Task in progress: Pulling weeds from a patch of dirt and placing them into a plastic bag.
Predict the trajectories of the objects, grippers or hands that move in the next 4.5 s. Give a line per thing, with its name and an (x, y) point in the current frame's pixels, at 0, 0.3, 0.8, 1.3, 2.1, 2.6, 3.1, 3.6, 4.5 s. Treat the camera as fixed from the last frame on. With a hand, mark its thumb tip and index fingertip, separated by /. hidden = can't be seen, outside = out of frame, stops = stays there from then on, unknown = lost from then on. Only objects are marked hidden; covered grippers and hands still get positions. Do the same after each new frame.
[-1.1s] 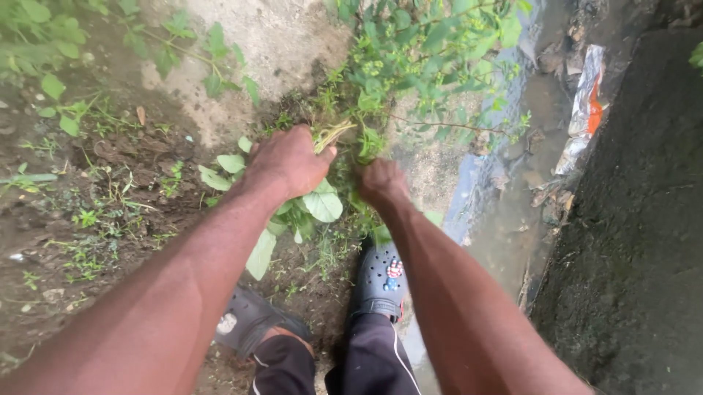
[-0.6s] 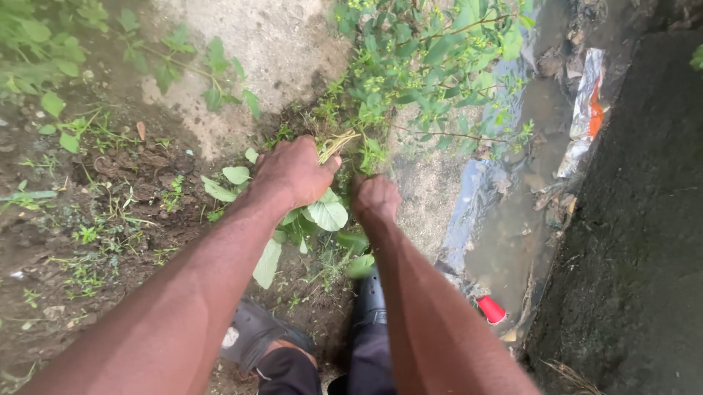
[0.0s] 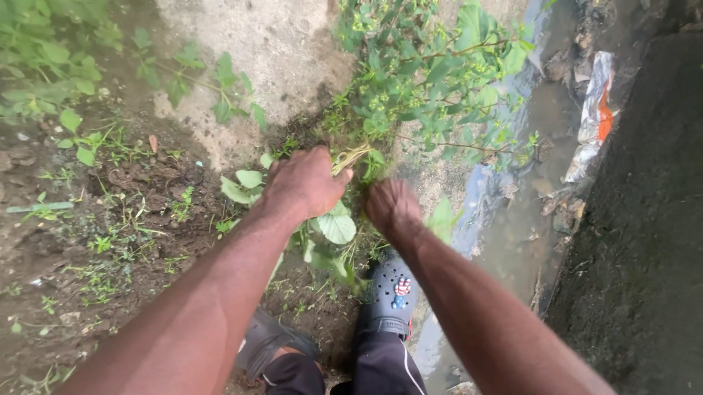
bunch of broad-leaved weeds with pale stems: (311, 208) (303, 202) (310, 203) (329, 202) (283, 235) (297, 237) (296, 236) (305, 211) (322, 216)
single leafy green weed: (428, 219) (354, 251) (361, 259) (367, 251) (394, 275) (378, 242) (421, 170) (398, 205) (363, 260)
left hand: (350, 177)/(325, 175) (344, 172)/(318, 176) (352, 169)/(326, 171) (366, 176)/(346, 183) (324, 203)/(295, 193) (333, 201)/(297, 184) (332, 202)/(315, 205) (340, 181)/(315, 173) (355, 189)/(341, 197)
right hand: (374, 199)/(389, 208) (373, 181)/(370, 208) (363, 188)/(368, 206) (368, 180)/(374, 203) (374, 207)/(392, 218) (372, 192)/(378, 212) (379, 202)/(382, 195) (357, 183)/(356, 205) (374, 202)/(373, 202)

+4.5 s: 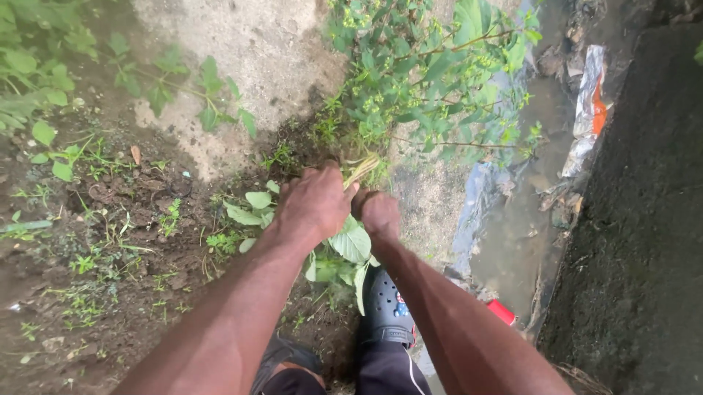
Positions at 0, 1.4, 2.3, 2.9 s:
single leafy green weed: (362, 263) (363, 267) (421, 233) (411, 215)
left hand: (352, 193)/(338, 202) (343, 195)/(329, 195) (339, 204)/(320, 195) (349, 189)/(338, 190)
right hand: (372, 204)/(371, 203) (356, 204)/(363, 206) (357, 207)/(360, 211) (359, 184)/(357, 204)

